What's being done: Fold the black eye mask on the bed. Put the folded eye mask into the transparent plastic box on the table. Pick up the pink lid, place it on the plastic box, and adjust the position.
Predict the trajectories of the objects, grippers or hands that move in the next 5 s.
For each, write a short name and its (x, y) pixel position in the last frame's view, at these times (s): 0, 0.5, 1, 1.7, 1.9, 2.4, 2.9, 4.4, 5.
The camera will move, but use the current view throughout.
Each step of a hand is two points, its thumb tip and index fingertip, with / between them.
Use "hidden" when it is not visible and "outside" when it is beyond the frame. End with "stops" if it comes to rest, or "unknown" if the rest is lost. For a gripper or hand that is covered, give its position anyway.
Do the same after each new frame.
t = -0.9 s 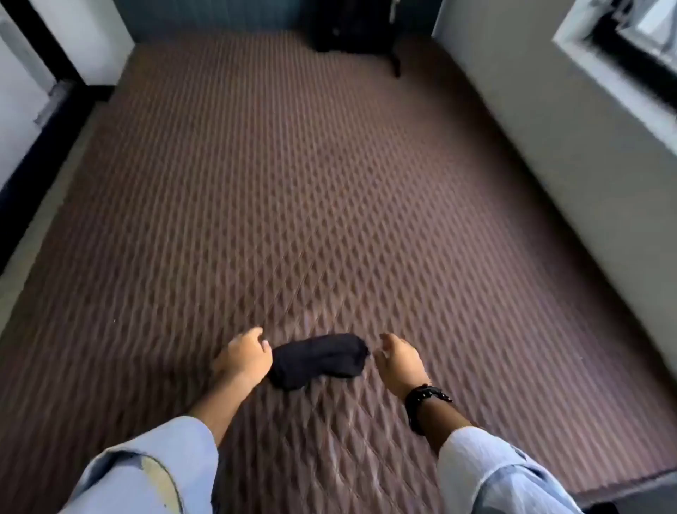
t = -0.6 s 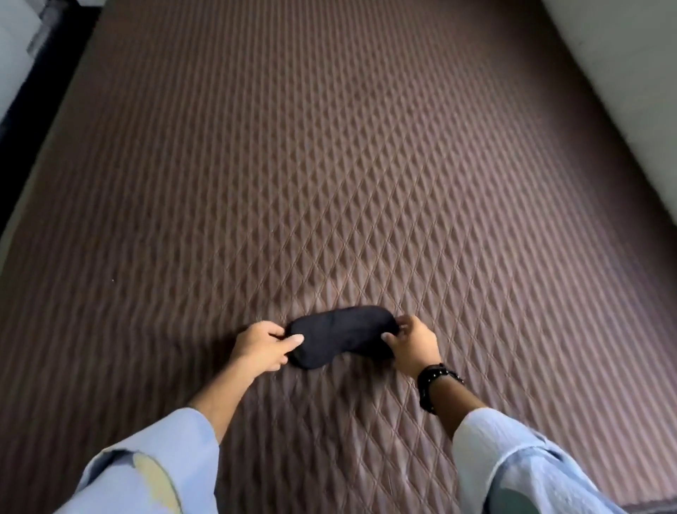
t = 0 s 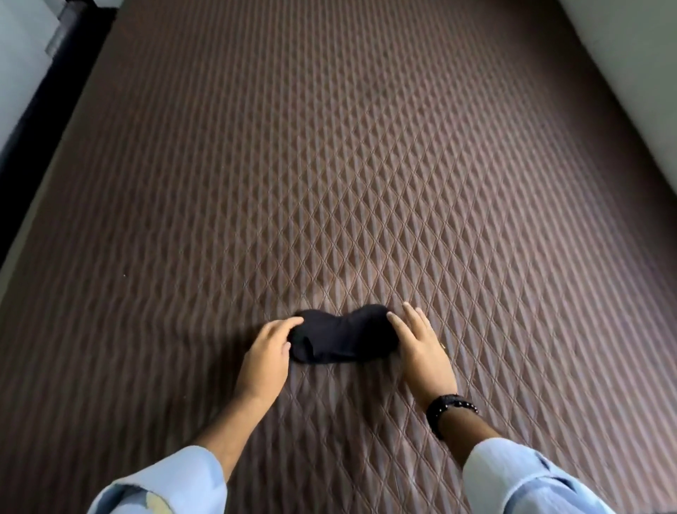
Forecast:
black eye mask: (343, 337) (343, 332) (342, 331) (374, 319) (372, 319) (412, 357) outside hidden hidden
left hand: (284, 342)/(297, 321) (295, 336)/(289, 334) (300, 327)/(294, 333) (390, 343)/(389, 335) (368, 345)/(377, 334) (394, 358)/(389, 345) outside unknown
right hand: (402, 345)/(389, 315) (364, 368)/(359, 353) (359, 363)/(353, 351) (424, 367)/(422, 358) (386, 330)/(401, 322) (436, 378)/(439, 379) unknown

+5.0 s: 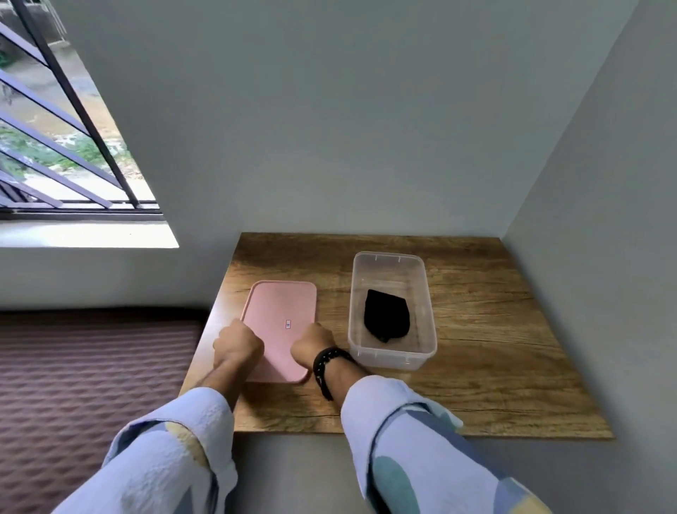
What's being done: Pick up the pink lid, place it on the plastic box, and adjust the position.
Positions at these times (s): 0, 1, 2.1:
pink plastic lid: (277, 329) (390, 300) (388, 302)
left hand: (247, 343)/(240, 336) (351, 293)/(349, 287) (353, 269)/(353, 248)
right hand: (299, 345)/(305, 337) (432, 304)/(425, 306) (420, 279)/(422, 254)

